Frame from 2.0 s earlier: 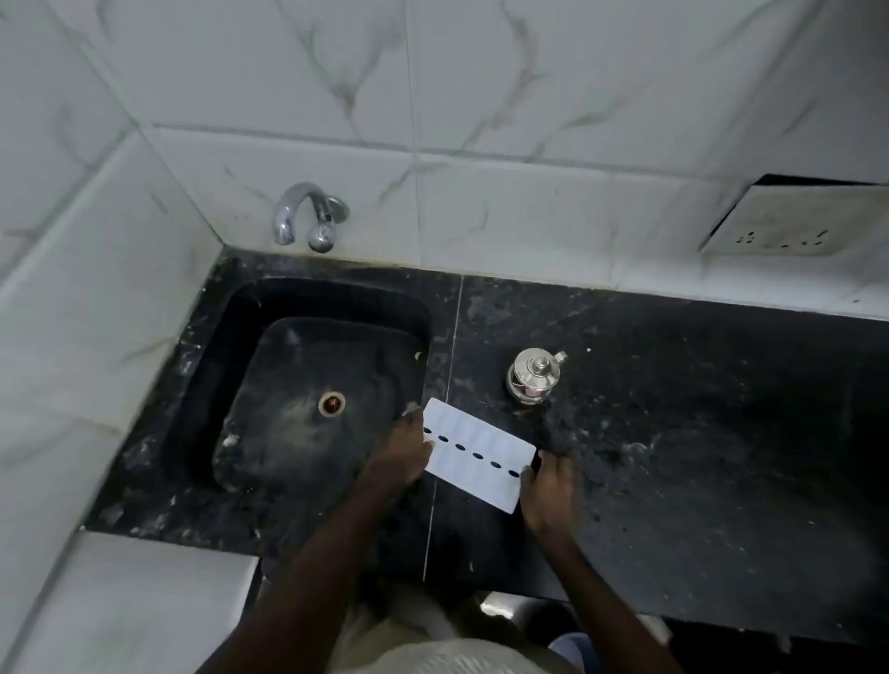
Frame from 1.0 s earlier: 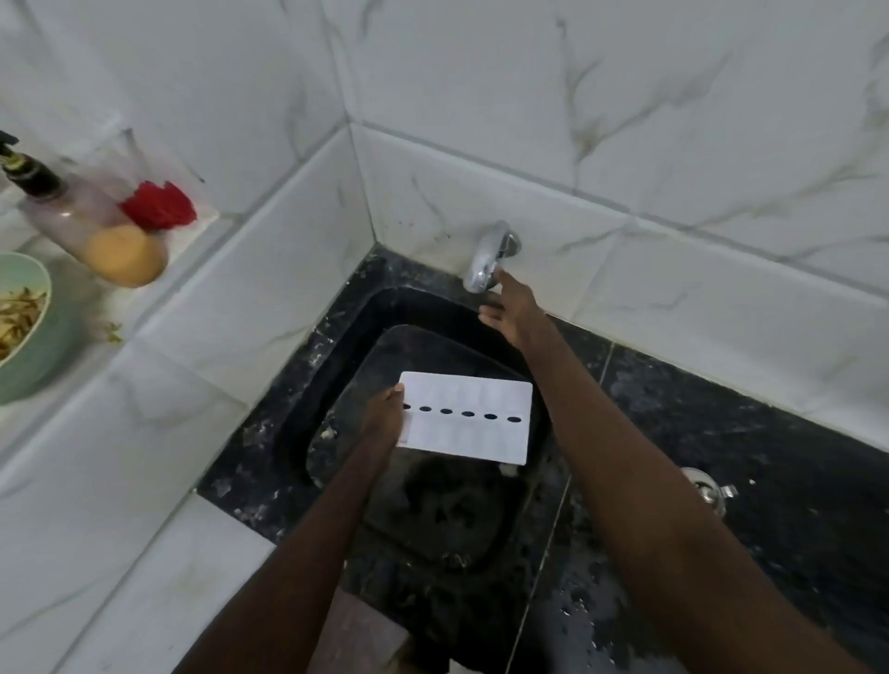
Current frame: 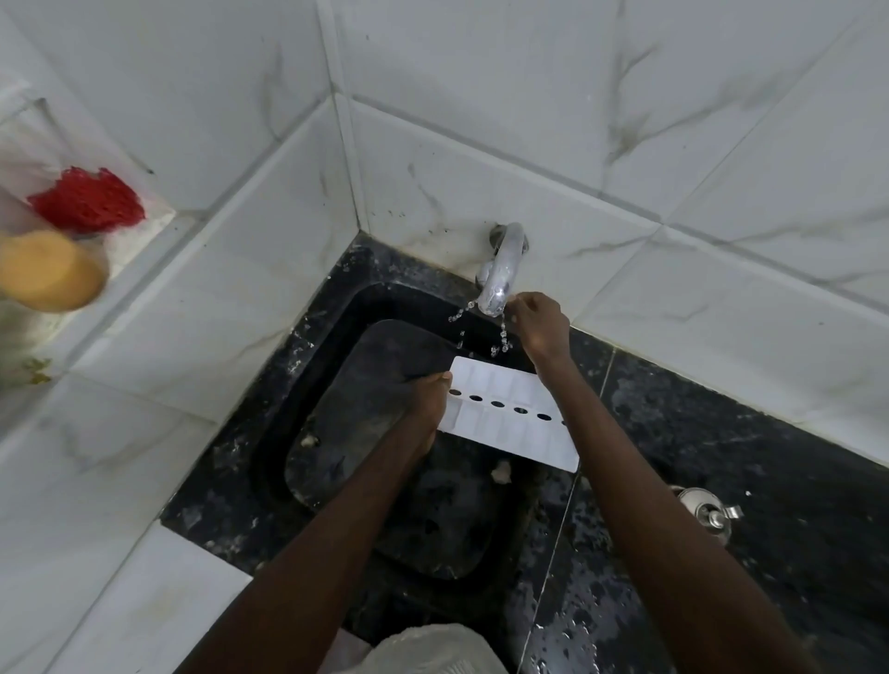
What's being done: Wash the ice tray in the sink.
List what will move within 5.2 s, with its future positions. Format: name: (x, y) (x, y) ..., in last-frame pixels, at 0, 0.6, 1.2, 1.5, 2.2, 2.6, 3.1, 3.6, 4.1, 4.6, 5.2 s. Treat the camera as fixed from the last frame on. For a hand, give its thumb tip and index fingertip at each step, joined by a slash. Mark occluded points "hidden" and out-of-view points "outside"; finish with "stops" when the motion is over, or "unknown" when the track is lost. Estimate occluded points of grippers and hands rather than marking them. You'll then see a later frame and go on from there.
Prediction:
white plastic ice tray: (510, 411) (517, 401) (531, 384) (526, 375) (526, 381) (505, 383) (494, 384) (469, 387) (485, 371) (468, 376) (470, 368)
left hand: (448, 378)/(455, 382) (451, 373)/(453, 375) (454, 363)/(463, 368) (454, 357)/(466, 360) (450, 362)/(457, 362) (428, 363)/(438, 365) (418, 371)/(434, 375) (398, 368)/(405, 371) (408, 351)/(417, 357) (397, 360)/(404, 362) (394, 350)/(403, 357)
right hand: (515, 301)/(509, 324) (525, 345)/(509, 335) (472, 366)/(469, 358) (467, 359)/(466, 347) (473, 373)/(469, 365) (468, 372)/(467, 372) (450, 378)/(455, 363) (451, 386)/(455, 380) (466, 367)/(475, 351) (461, 374)/(467, 366) (464, 371)/(477, 354)

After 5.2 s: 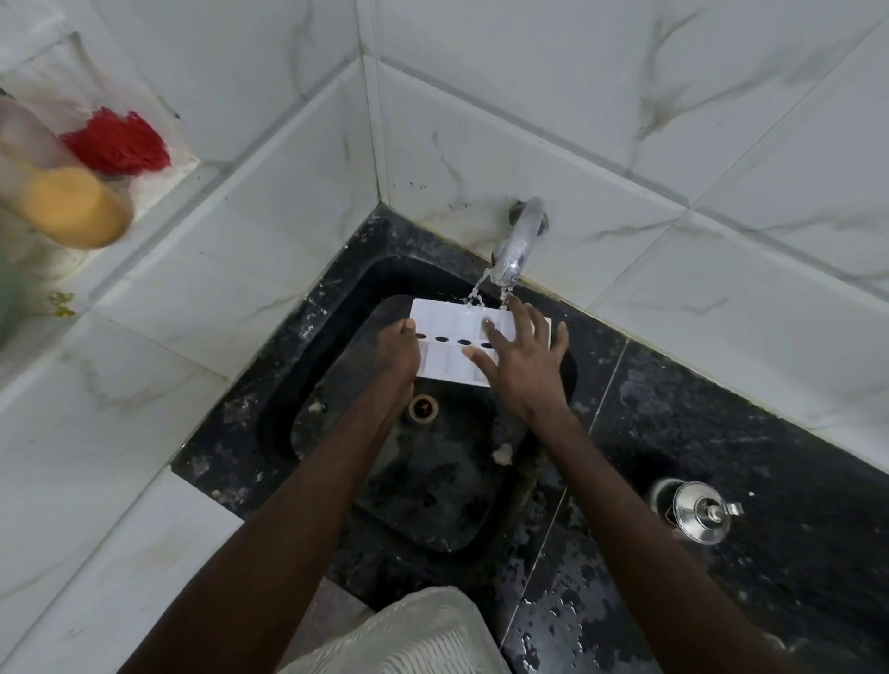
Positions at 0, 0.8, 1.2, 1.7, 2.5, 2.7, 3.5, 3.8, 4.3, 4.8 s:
white plastic ice tray: (479, 345) (425, 359) (444, 344) (433, 346) (430, 346) (414, 352) (441, 360) (467, 366) (452, 354) (460, 344)
left hand: (405, 321)/(413, 329) (401, 358)/(392, 358) (420, 345)/(407, 342) (411, 345)/(399, 342) (405, 344)/(395, 340) (387, 339)/(381, 338) (394, 328)/(394, 330) (413, 323)/(426, 327) (398, 305)/(425, 311) (408, 295)/(439, 304)
right hand: (473, 345)/(487, 331) (460, 365)/(468, 354) (479, 341)/(485, 336) (486, 349)/(490, 347) (481, 356)/(487, 350) (478, 367)/(474, 366) (472, 359)/(476, 320) (452, 331)/(460, 293) (442, 346)/(433, 311) (454, 350)/(446, 317)

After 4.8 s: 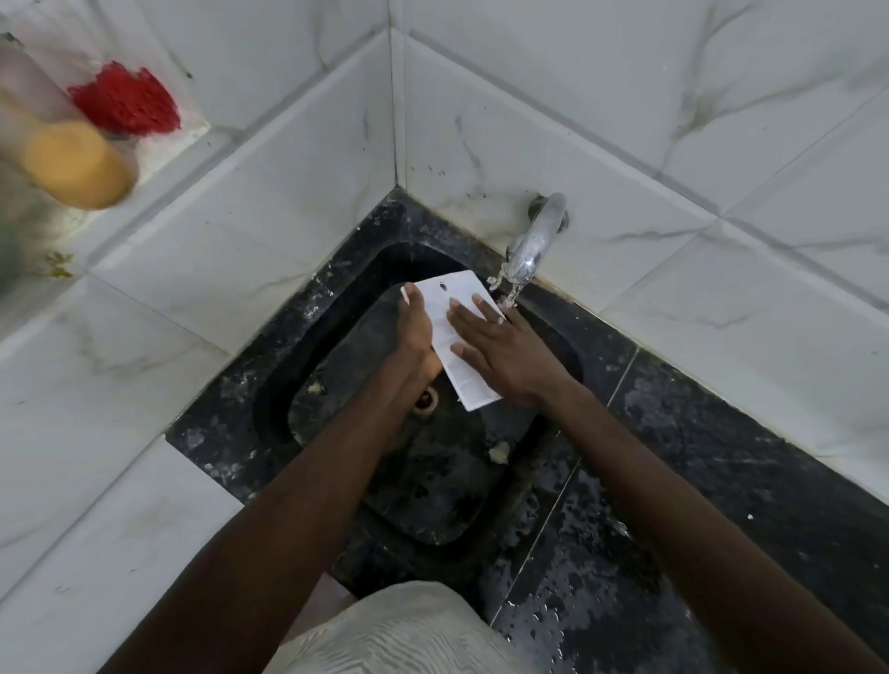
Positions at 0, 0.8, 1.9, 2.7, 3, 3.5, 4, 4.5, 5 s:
white plastic ice tray: (465, 339) (498, 352) (439, 333) (463, 411) (443, 386) (471, 387) (469, 390) (470, 383) (471, 378)
left hand: (416, 285)/(448, 296) (452, 303)/(484, 312) (405, 322)/(411, 311) (463, 383)/(479, 390) (414, 375)/(428, 378) (445, 349)/(455, 354) (443, 359)/(445, 346) (444, 353)/(448, 339) (442, 353)/(444, 338)
right hand: (459, 345)/(454, 310) (480, 345)/(482, 307) (497, 354)/(495, 343) (481, 336)/(478, 334) (503, 352)/(501, 357) (475, 348)/(468, 336) (486, 331)/(482, 332) (456, 339)/(459, 326) (477, 329)/(486, 295)

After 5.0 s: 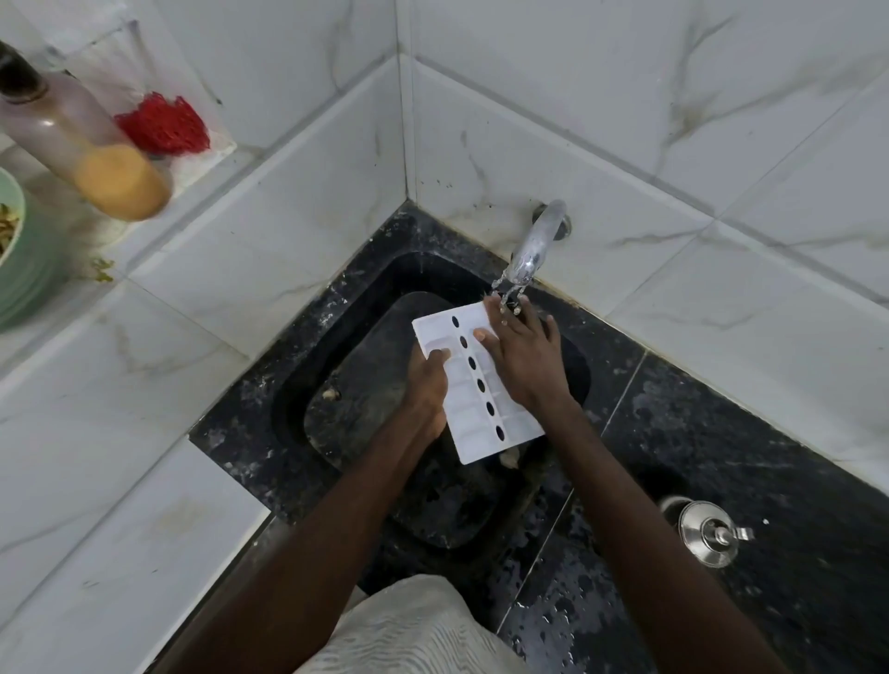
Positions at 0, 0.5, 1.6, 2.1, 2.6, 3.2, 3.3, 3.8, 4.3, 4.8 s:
white plastic ice tray: (478, 379) (493, 374) (478, 372) (460, 361) (462, 361) (457, 361) (452, 357) (466, 340) (467, 326) (459, 323)
left hand: (450, 355)/(451, 341) (463, 350)/(464, 330) (443, 346)/(447, 332) (423, 337)/(428, 332) (432, 336)/(435, 334) (430, 335)/(431, 332) (425, 330)/(423, 329) (437, 323)/(430, 320) (434, 313)/(421, 308) (427, 311)/(415, 309)
right hand: (482, 331)/(491, 299) (496, 345)/(505, 330) (488, 350)/(498, 317) (482, 365)/(487, 342) (470, 350)/(473, 344) (480, 362)/(479, 359) (468, 372)/(469, 364) (493, 341)/(496, 337) (495, 335)/(493, 330) (484, 349)/(495, 336)

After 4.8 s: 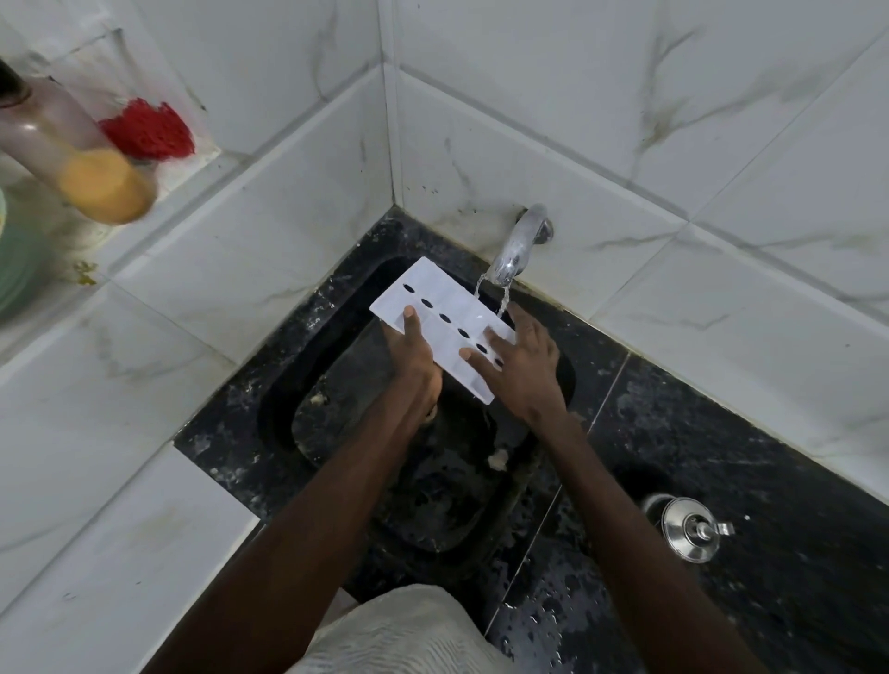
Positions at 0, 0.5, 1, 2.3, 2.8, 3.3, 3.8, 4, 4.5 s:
white plastic ice tray: (444, 325) (431, 323) (432, 332) (453, 364) (432, 347) (470, 371) (431, 323) (442, 374) (450, 371)
left hand: (413, 314)/(401, 311) (396, 314)/(385, 311) (395, 319)/(391, 315) (420, 326)/(437, 334) (400, 311)/(415, 320) (435, 323)/(452, 335) (421, 343)/(420, 325) (449, 403)/(457, 368) (416, 359)/(442, 358)
right hand: (468, 349)/(481, 337) (491, 346)/(494, 341) (494, 350)/(498, 341) (463, 356)/(479, 310) (458, 375)/(474, 326) (449, 354)/(461, 309) (497, 355)/(484, 362) (496, 347)/(485, 347) (495, 375)/(490, 357)

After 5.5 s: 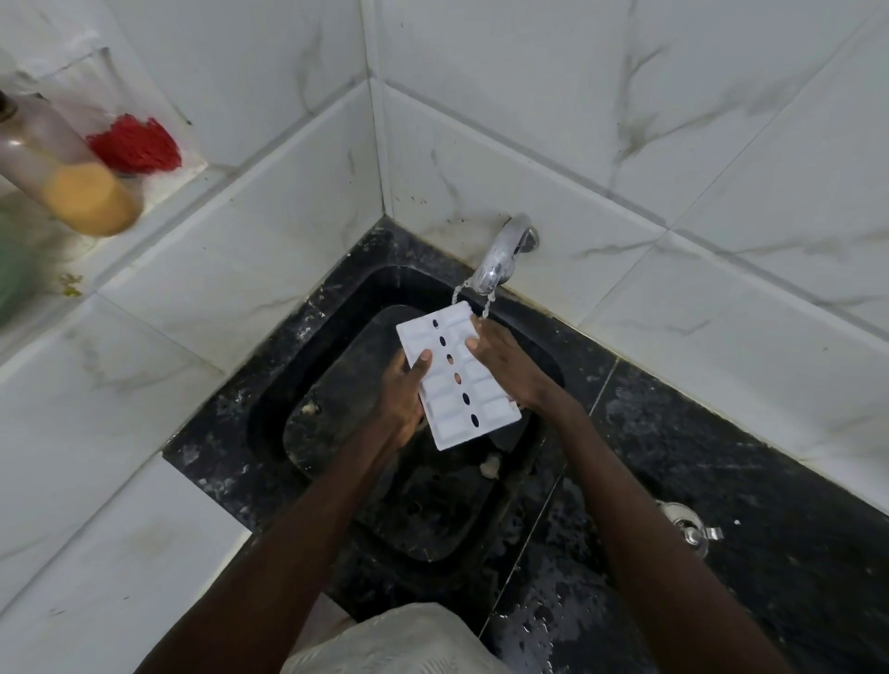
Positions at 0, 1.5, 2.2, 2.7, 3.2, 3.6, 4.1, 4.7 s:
white plastic ice tray: (457, 375) (440, 355) (466, 385) (469, 371) (464, 357) (456, 349) (431, 335) (450, 361)
left hand: (431, 355)/(437, 345) (410, 337)/(413, 330) (445, 354)/(443, 337) (446, 346)/(444, 334) (442, 334)/(442, 321) (434, 331)/(433, 322) (399, 322)/(398, 315) (420, 335)/(421, 326)
right hand: (466, 338)/(471, 315) (467, 354)/(478, 321) (478, 340)/(479, 313) (452, 350)/(458, 321) (448, 350)/(458, 312) (452, 360)/(458, 327) (471, 397)/(462, 368) (448, 343)/(458, 305)

